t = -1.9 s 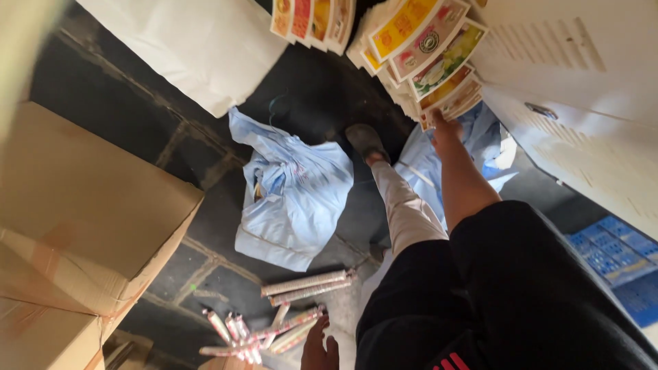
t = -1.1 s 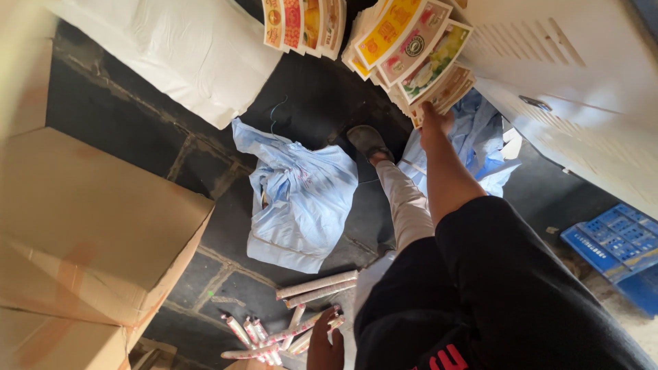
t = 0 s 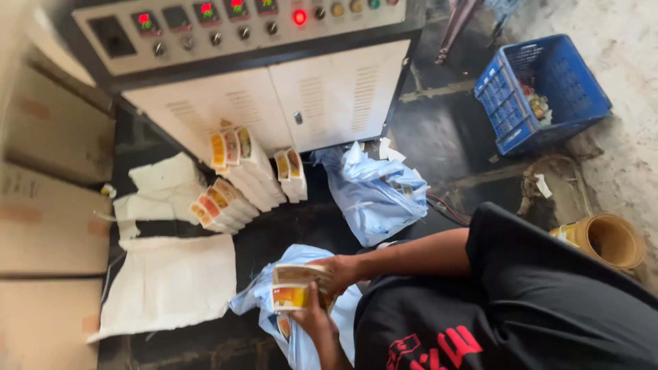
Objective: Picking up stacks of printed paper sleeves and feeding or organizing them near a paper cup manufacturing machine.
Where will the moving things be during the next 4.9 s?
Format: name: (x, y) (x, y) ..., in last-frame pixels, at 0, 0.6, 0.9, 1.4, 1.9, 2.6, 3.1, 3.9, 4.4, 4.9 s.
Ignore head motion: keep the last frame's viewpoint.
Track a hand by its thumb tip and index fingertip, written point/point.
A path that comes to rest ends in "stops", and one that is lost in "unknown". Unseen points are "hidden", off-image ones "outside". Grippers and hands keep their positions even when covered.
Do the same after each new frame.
stack of printed paper cup sleeves: (301, 288) (325, 273) (346, 251) (463, 182) outside outside outside outside outside outside
left hand: (311, 283)/(290, 285) (339, 283)/(322, 269) (340, 260)/(341, 252) (446, 169)/(454, 180) (656, 151)/(641, 161) outside outside outside outside outside
right hand: (325, 295)/(302, 276) (343, 298)/(326, 253) (353, 252)/(362, 244) (482, 178)/(489, 184) outside outside outside outside outside outside

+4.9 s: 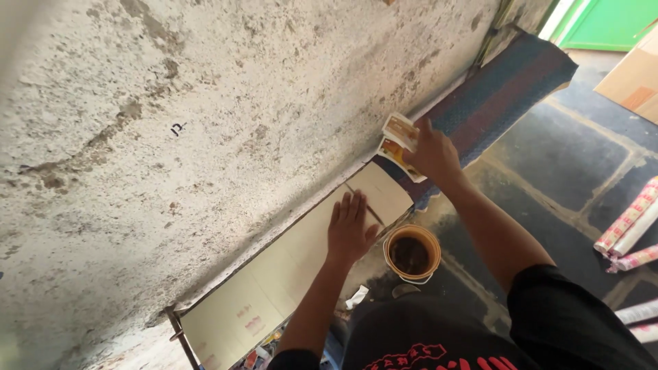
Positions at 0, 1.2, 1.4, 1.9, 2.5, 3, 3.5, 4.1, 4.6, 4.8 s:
stack of printed paper cup sleeves: (402, 134) (336, 222) (339, 227) (344, 224) (373, 170) (375, 173) (374, 174) (374, 176) (373, 171) (372, 182)
left hand: (377, 223)/(363, 194) (346, 217)/(318, 196) (347, 220)/(327, 195) (351, 218)/(336, 198) (369, 232)/(349, 197) (368, 240)/(363, 206) (375, 236)/(368, 207) (368, 216)/(368, 207) (366, 212)/(367, 209) (364, 212)/(369, 207)
right hand: (404, 154)/(419, 126) (350, 259)/(348, 215) (347, 261)/(348, 213) (348, 253)/(350, 218) (379, 198)/(361, 178) (372, 209)/(364, 175) (370, 217)/(363, 175) (374, 211)/(365, 177) (377, 205)/(363, 175) (383, 210)/(366, 176)

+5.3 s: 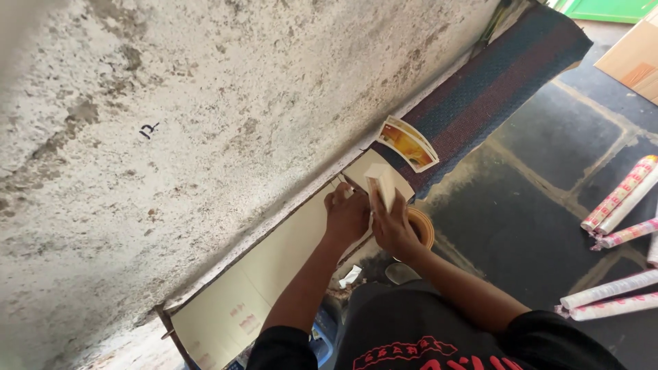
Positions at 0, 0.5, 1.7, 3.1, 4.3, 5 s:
stack of printed paper cup sleeves: (382, 189) (395, 162) (387, 172) (381, 188) (357, 187) (351, 187)
left hand: (367, 210)/(370, 205) (366, 210)/(372, 205) (366, 204)/(369, 196) (364, 208)/(372, 203) (339, 187)/(338, 180) (337, 187)/(338, 180)
right hand: (376, 216)/(372, 192) (398, 201)/(384, 168) (375, 213)/(377, 172) (376, 215)/(376, 188) (354, 201)/(369, 193) (347, 192)/(335, 171)

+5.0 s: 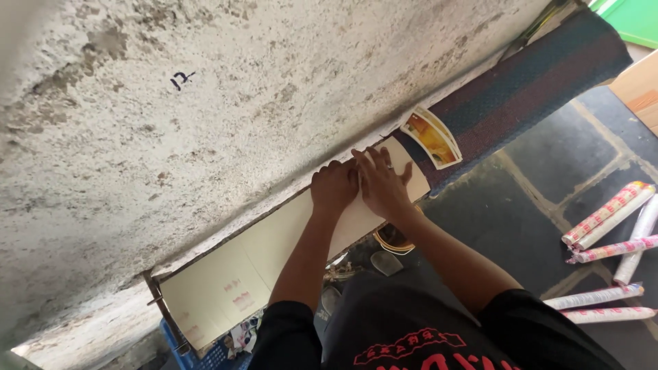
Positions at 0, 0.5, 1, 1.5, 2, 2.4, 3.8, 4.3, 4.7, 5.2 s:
stack of printed paper cup sleeves: (368, 173) hidden hidden hidden (373, 185) stops
left hand: (353, 170)/(355, 162) (350, 167)/(345, 156) (353, 162)/(353, 157) (345, 174)/(344, 172) (360, 166)/(356, 153) (371, 174)/(352, 152) (367, 176)/(348, 149) stops
right hand: (365, 178)/(355, 153) (360, 177)/(355, 151) (365, 175)/(355, 152) (355, 179)/(353, 153) (364, 153)/(363, 149) (359, 151)/(359, 146) (358, 157)/(371, 161) (369, 154)/(373, 149) (360, 148)/(362, 149) (361, 151)/(371, 148)

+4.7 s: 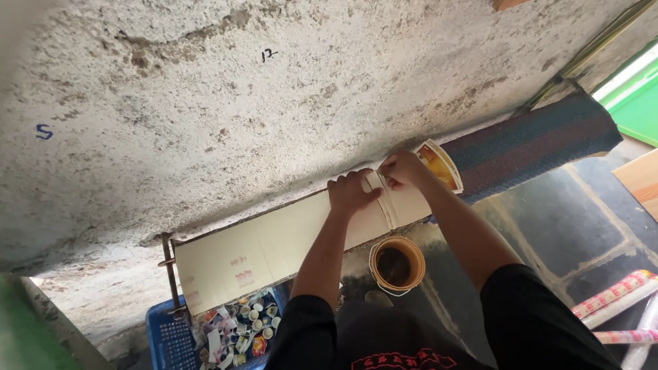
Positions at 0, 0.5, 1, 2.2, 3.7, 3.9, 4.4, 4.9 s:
printed paper cup sleeve: hidden hidden hidden (426, 238) (454, 168) stops
left hand: (381, 194)/(368, 171) (380, 193)/(368, 170) (380, 194)/(368, 170) (384, 196)/(365, 169) (373, 180)/(371, 194) (370, 181)/(369, 191) (369, 181)/(370, 190) (370, 176)/(361, 182)
right hand: (379, 170)/(381, 172) (379, 174)/(389, 173) (376, 172)/(382, 177) (455, 216)/(446, 229) (392, 181)/(392, 172) (389, 180)/(389, 174) (393, 181)/(393, 178) (392, 182)/(391, 172)

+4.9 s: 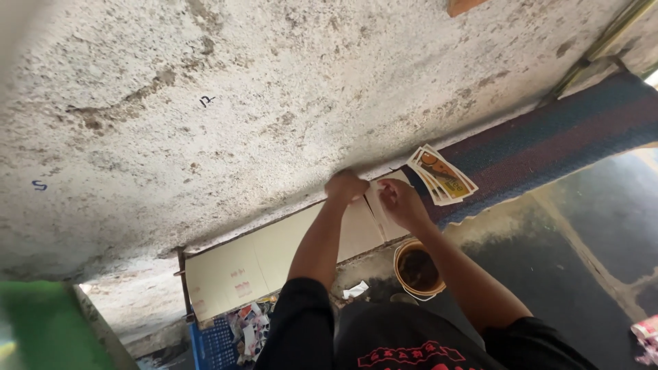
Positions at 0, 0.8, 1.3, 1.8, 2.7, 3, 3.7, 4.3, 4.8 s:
small stack of yellow printed paper sleeves: (442, 175) (442, 175) (442, 175) (425, 182) (400, 201) (375, 247) (424, 289) (449, 308) (395, 283)
left hand: (363, 186)/(356, 192) (335, 256)/(337, 253) (322, 254)/(329, 263) (388, 216)/(388, 223) (362, 224)/(364, 214) (338, 252)/(358, 239) (425, 329)/(385, 283) (436, 308)/(413, 266) (357, 298)/(327, 254)
right hand: (380, 193)/(379, 183) (372, 206)/(374, 186) (360, 262)/(349, 235) (426, 182)/(425, 172) (390, 219)/(390, 184) (366, 218)/(354, 207) (423, 270)/(403, 261) (470, 315)/(422, 282) (396, 285)/(377, 258)

